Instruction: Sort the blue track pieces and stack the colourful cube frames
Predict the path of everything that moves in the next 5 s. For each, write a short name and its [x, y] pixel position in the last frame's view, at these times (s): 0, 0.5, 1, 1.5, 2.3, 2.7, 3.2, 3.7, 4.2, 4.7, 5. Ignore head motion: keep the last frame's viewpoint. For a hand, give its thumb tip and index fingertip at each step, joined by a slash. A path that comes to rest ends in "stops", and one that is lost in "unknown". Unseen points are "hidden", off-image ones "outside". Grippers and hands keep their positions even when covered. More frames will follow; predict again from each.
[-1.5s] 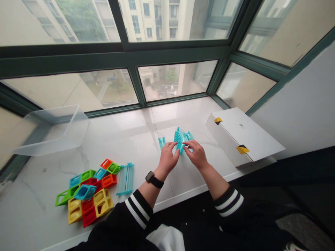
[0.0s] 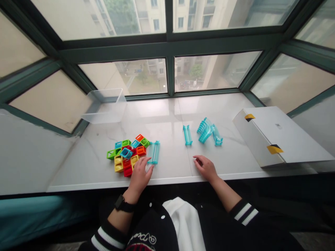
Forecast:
straight translucent blue track piece: [156, 153] [156, 152] [176, 160] [178, 158] [179, 158] [185, 162] [177, 156] [181, 148] [189, 132] stops
straight translucent blue track piece: [151, 153] [152, 151] [165, 155] stops
left hand: [151, 165]/[152, 158] [157, 161]/[155, 162] [169, 165]/[169, 168] [171, 166]/[173, 168] [179, 172]/[180, 172] [179, 173]/[180, 170] [177, 169]/[178, 171] [182, 160]/[182, 161] [189, 145]/[187, 142] [186, 143]/[186, 142] [186, 142]/[186, 142]
right hand: [196, 161]/[193, 158] [196, 161]/[194, 161] [195, 161]/[194, 161] [183, 168]/[180, 169] [182, 169]/[179, 166] [184, 165]/[182, 164] [179, 170]/[177, 164] [188, 162]/[184, 158] [193, 144]/[190, 142] [193, 142]/[189, 139] [193, 142]/[189, 139]

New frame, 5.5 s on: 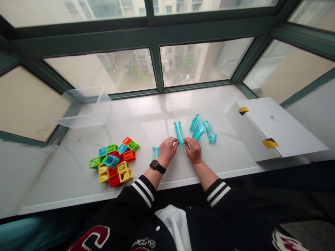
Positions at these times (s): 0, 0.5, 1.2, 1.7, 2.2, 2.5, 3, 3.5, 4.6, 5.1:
straight translucent blue track piece: [155, 154] [155, 154] [155, 154] [155, 154] [155, 154] [155, 154] [155, 154] [166, 153] [176, 157] [176, 163]
left hand: [178, 143]/[179, 142] [179, 142]/[179, 141] [178, 142]/[178, 142] [177, 143]/[178, 142] [177, 143]/[178, 142] [177, 143]/[177, 142] [152, 162]/[148, 161] [164, 164]/[164, 167] [168, 171]/[170, 166] [164, 172]/[167, 170]
right hand: [186, 142]/[183, 138] [186, 142]/[183, 139] [186, 142]/[183, 138] [185, 142]/[184, 137] [185, 142]/[184, 138] [185, 142]/[184, 138] [175, 160]/[172, 157] [167, 170]/[167, 167] [172, 165]/[172, 170] [184, 156]/[179, 162]

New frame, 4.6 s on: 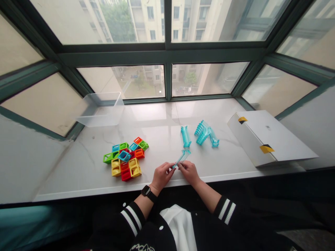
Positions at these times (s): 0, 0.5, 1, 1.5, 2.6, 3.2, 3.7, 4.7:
straight translucent blue track piece: [181, 158] [182, 164] [183, 150] [190, 136] [186, 133] stops
left hand: [174, 169]/[176, 165] [171, 169]/[174, 168] [176, 159]/[177, 158] [185, 149]/[185, 148] [185, 143]/[186, 141] [184, 144]/[185, 143] [184, 143]/[185, 143] [171, 159]/[173, 156]
right hand: [178, 164]/[178, 169] [190, 155]/[185, 162] [183, 163]/[186, 153] [192, 151]/[188, 148] [191, 141]/[188, 139] [191, 142]/[188, 139] [192, 142]/[189, 139] [190, 155]/[186, 153]

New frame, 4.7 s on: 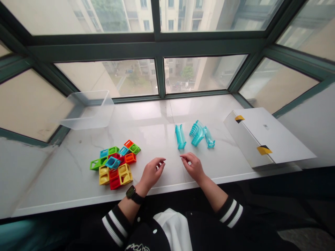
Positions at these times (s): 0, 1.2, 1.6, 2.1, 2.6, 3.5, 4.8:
cluster of colourful cube frames: [115, 164] [117, 164] [127, 164] [146, 163] [148, 164] [147, 161] [147, 161]
blue cube frame: [113, 163] [117, 162] [127, 161] [148, 160] [152, 161] [163, 172] [166, 171]
yellow cube frame: [126, 178] [130, 177] [139, 177] [158, 177] [162, 176] stops
left hand: [164, 163]/[166, 160] [125, 163]/[107, 152] [134, 162]/[119, 151] [153, 162]/[142, 152] [155, 165]/[149, 158] [165, 182]/[162, 167] [163, 176]/[162, 169]
right hand: [183, 159]/[179, 157] [175, 168]/[172, 169] [175, 168]/[172, 169] [175, 169]/[172, 169] [174, 168]/[171, 169] [166, 176]/[167, 168] [166, 180]/[167, 164]

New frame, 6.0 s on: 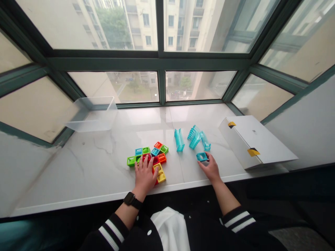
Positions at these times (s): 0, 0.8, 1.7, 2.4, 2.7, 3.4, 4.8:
yellow cube frame: [161, 178] [161, 178] [161, 178] [167, 176] [176, 170] [174, 170] [165, 170]
right hand: [199, 160]/[204, 152] [197, 160]/[202, 152] [181, 172]/[179, 169] [171, 178]/[170, 178] [176, 171]/[176, 169] [174, 170]/[172, 166] [170, 176]/[170, 167]

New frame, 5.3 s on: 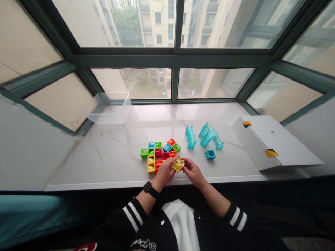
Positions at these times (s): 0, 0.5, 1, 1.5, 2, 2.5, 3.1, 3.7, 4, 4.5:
yellow cube frame: [178, 165] [184, 164] [188, 157] [193, 155] stops
left hand: [175, 167]/[180, 155] [182, 170]/[180, 160] [182, 170]/[180, 160] [181, 168]/[180, 163] [180, 167]/[180, 163] [179, 167]/[181, 164] [179, 167]/[181, 164] [165, 158]/[169, 155] [165, 160]/[168, 155] [166, 163]/[171, 155]
right hand: [182, 166]/[179, 160] [190, 160]/[186, 155] [190, 162]/[189, 152] [194, 160]/[193, 150] [193, 158]/[192, 150] [192, 158]/[192, 150] [193, 159]/[195, 150] [179, 171]/[175, 168] [179, 171]/[175, 166] [173, 175]/[168, 165]

